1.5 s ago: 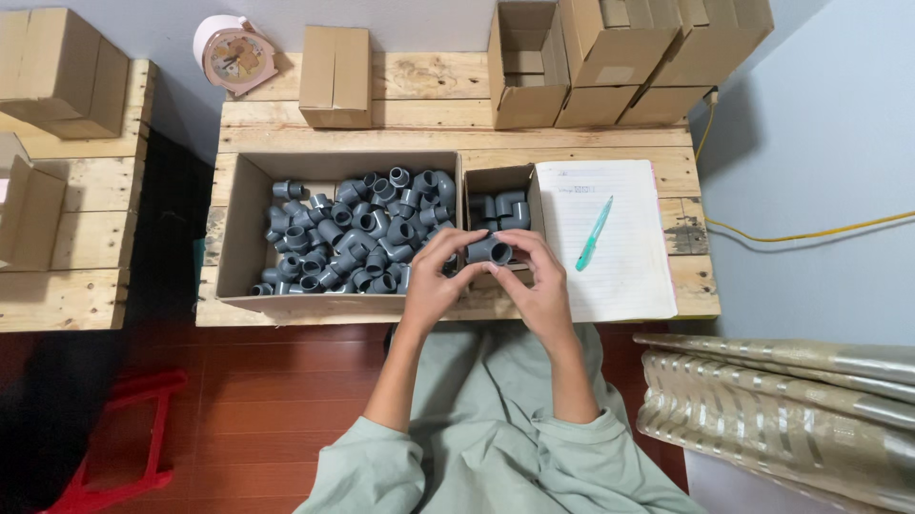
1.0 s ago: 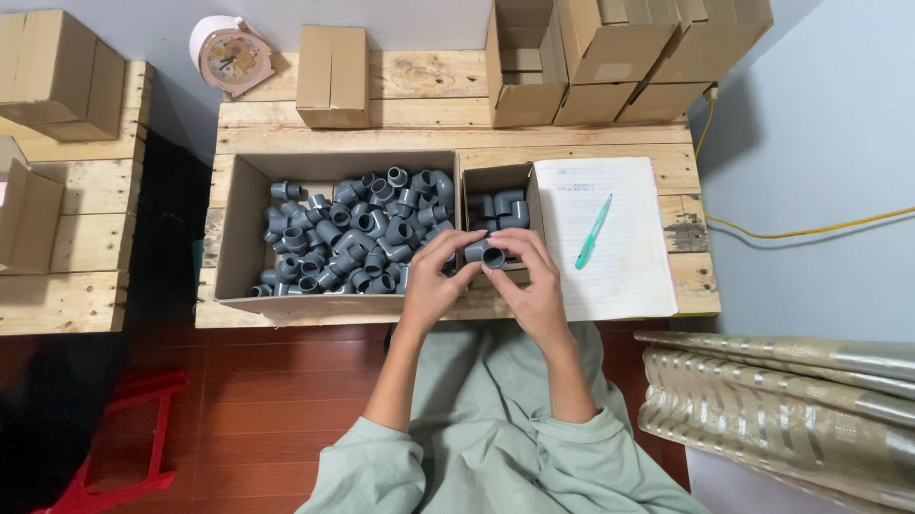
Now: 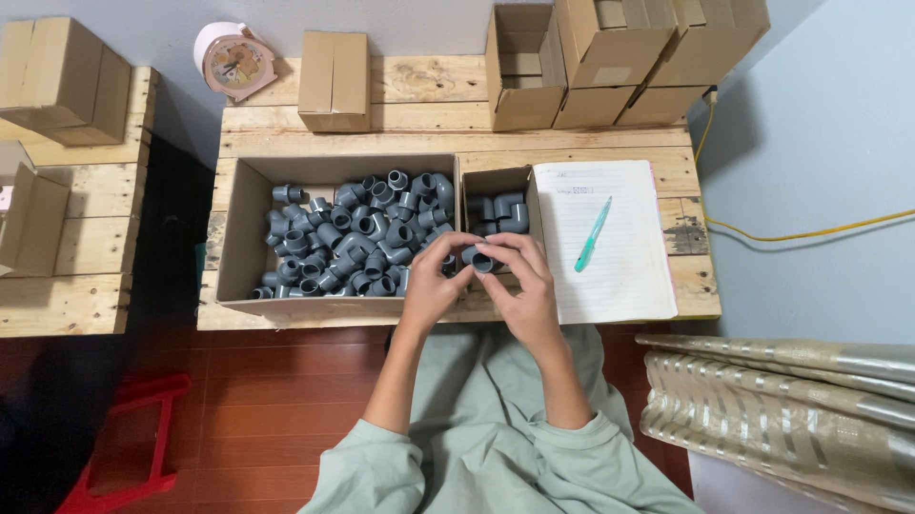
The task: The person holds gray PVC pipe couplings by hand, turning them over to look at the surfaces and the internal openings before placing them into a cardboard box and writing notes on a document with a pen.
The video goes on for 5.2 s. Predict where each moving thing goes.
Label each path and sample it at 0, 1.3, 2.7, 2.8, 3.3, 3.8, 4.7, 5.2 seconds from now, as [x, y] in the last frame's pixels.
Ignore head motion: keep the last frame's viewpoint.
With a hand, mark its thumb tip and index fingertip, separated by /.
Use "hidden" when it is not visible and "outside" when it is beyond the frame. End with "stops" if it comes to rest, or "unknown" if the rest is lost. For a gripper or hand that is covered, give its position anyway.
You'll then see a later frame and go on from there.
left hand: [480, 262]/[480, 239] [482, 260]/[479, 232] [486, 264]/[473, 218] [486, 264]/[473, 218] [486, 264]/[473, 218] [487, 267]/[476, 222] [488, 271]/[481, 244] [486, 269]/[481, 242]
right hand: [478, 268]/[477, 246] [498, 260]/[506, 236] [513, 254]/[510, 242] [512, 255]/[508, 243] [512, 256]/[508, 244] [515, 253]/[509, 240] [518, 247]/[500, 243] [514, 252]/[495, 240]

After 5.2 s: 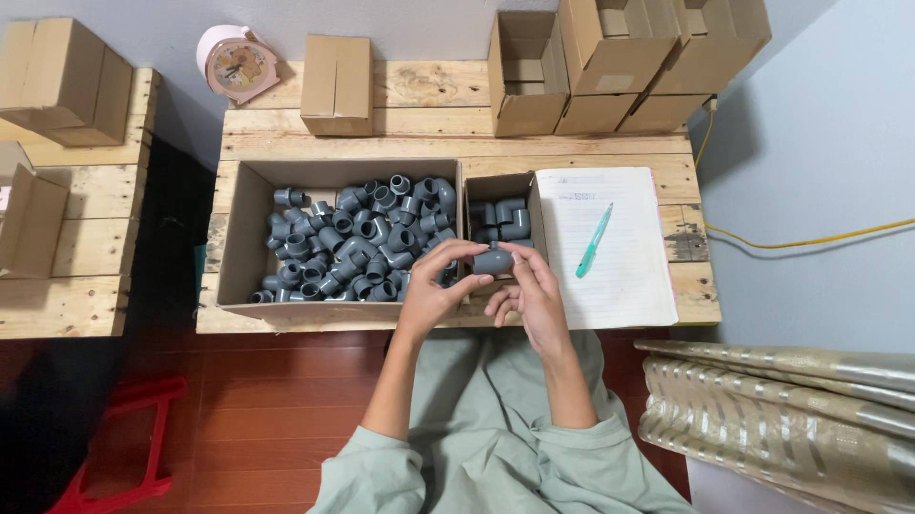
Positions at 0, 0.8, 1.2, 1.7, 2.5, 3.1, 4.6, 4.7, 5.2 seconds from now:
right hand: [518, 258]/[499, 246] [522, 259]/[512, 246] [510, 271]/[505, 252] [526, 261]/[514, 245] [519, 265]/[510, 243] [520, 261]/[516, 237] [517, 261]/[511, 240] stops

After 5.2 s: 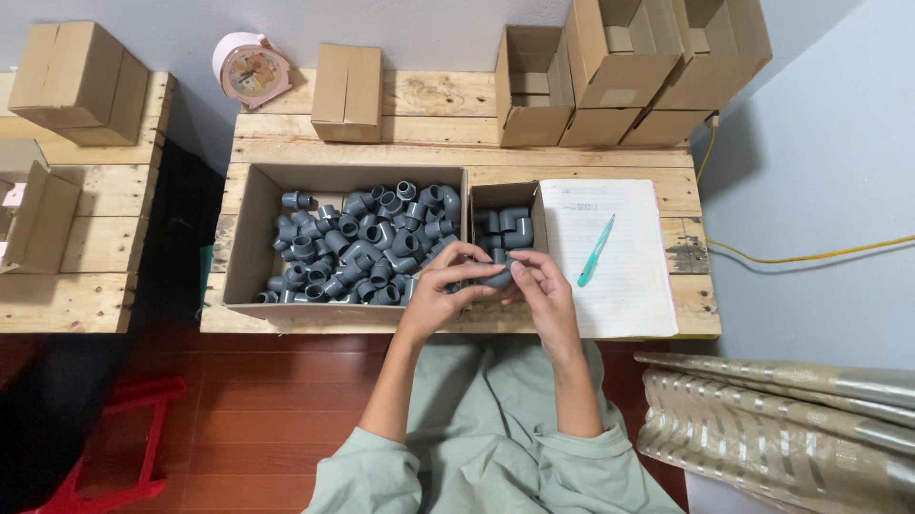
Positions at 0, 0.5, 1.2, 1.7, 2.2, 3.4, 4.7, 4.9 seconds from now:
gray PVC elbow coupling: [496, 271] [497, 268] [493, 271] [492, 264] [488, 262] [494, 273] [517, 258] [527, 252]
left hand: [494, 290]/[496, 267] [494, 279]/[493, 242] [492, 282]/[494, 253] [491, 278]/[488, 244] [489, 273]/[486, 243] [492, 285]/[492, 263] [500, 294]/[494, 246] [496, 308]/[494, 305]
right hand: [518, 265]/[513, 254] [513, 274]/[516, 251] [518, 270]/[512, 257] [504, 276]/[507, 260] [493, 282]/[506, 254] [498, 288]/[509, 261] [526, 263]/[521, 234] [535, 259]/[527, 230]

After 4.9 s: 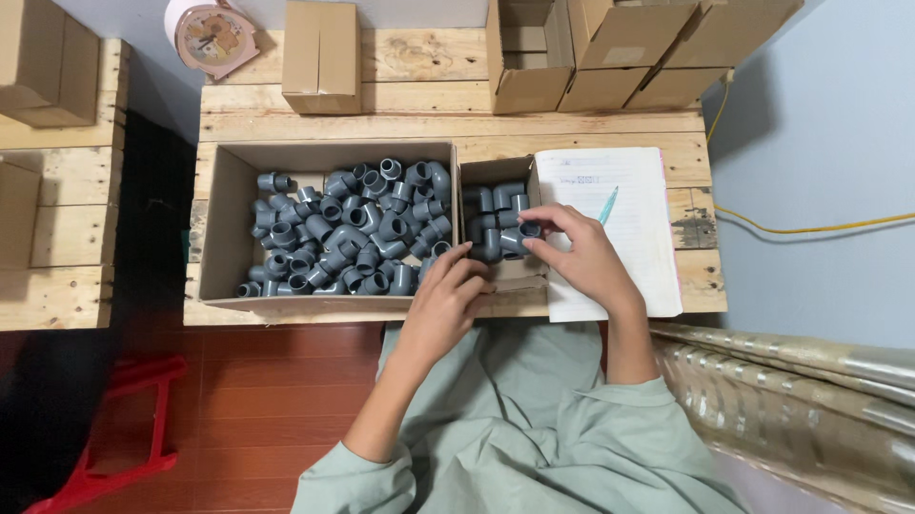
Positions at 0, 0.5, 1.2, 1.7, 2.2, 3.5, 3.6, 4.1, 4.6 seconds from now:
gray PVC elbow coupling: [519, 238] [503, 267] [518, 265] stops
teal pen: [603, 216] [603, 216] [603, 216] [595, 234] [633, 184] [648, 173] [659, 177] [598, 227] [599, 236]
left hand: [488, 296]/[486, 293] [487, 298]/[487, 297] [482, 296]/[489, 291] [486, 287]/[494, 275] [536, 368]/[578, 346] [549, 334]/[576, 315] [547, 339]/[575, 316] [487, 352]/[497, 327] [343, 243]/[344, 227]
right hand: [528, 244]/[520, 212] [521, 261]/[509, 260] [524, 227]/[519, 206] [593, 223]/[604, 208] [632, 182]/[644, 176] [615, 172]/[618, 177] [625, 171]/[630, 172] [619, 217]/[596, 203] [620, 222]/[604, 207]

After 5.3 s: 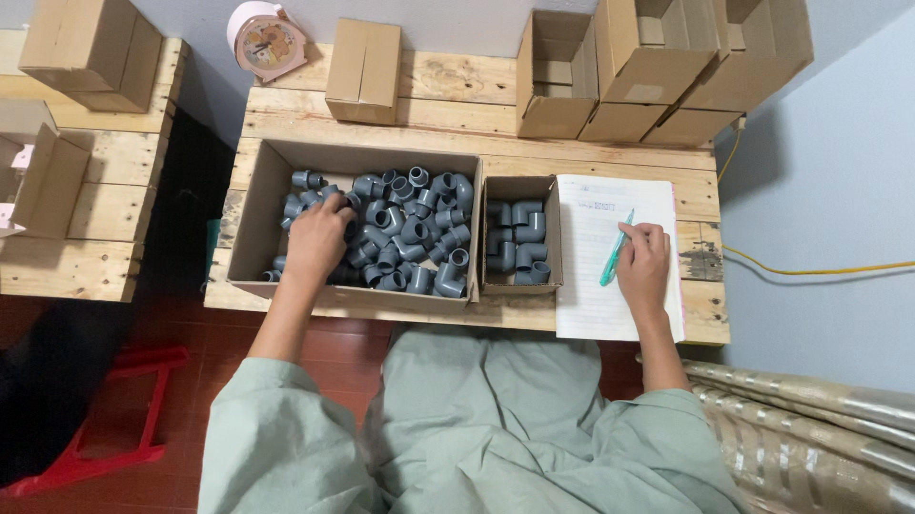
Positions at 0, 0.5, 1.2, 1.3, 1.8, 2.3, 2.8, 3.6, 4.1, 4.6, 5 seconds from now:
gray PVC elbow coupling: [349, 223] [415, 233] [490, 252] [489, 250] [492, 245] [490, 243] [490, 243] [496, 250] [494, 245] stops
left hand: [340, 229]/[349, 220] [427, 251]/[436, 211] [488, 260]/[485, 238] [487, 257]/[484, 237] [487, 252]/[486, 231] [484, 251]/[485, 229] [485, 252]/[484, 228] [487, 256]/[492, 233] [487, 251]/[488, 228] [490, 254]/[485, 230] [491, 260]/[488, 232]
right hand: [631, 242]/[619, 228] [581, 216]/[579, 196] [506, 251]/[505, 230] [506, 251]/[507, 228] [507, 248]/[510, 222] [505, 248]/[509, 225] [507, 248]/[512, 225] [501, 254]/[504, 224] [504, 255]/[511, 221] [500, 260]/[509, 226] [492, 259]/[497, 228]

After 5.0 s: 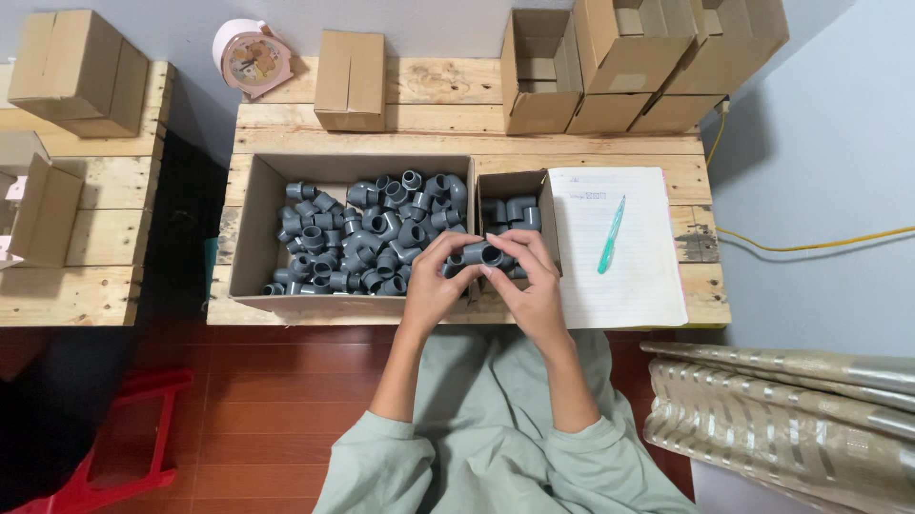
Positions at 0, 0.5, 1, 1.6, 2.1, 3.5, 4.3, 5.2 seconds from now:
left hand: [486, 266]/[480, 239] [481, 261]/[479, 236] [487, 261]/[482, 231] [487, 264]/[483, 235] [485, 265]/[483, 237] [484, 262]/[478, 234] [482, 261]/[478, 235] [484, 265]/[468, 221]
right hand: [486, 266]/[489, 235] [486, 267]/[483, 241] [492, 260]/[502, 232] [485, 263]/[495, 240] [486, 264]/[491, 245] [498, 258]/[506, 230] stops

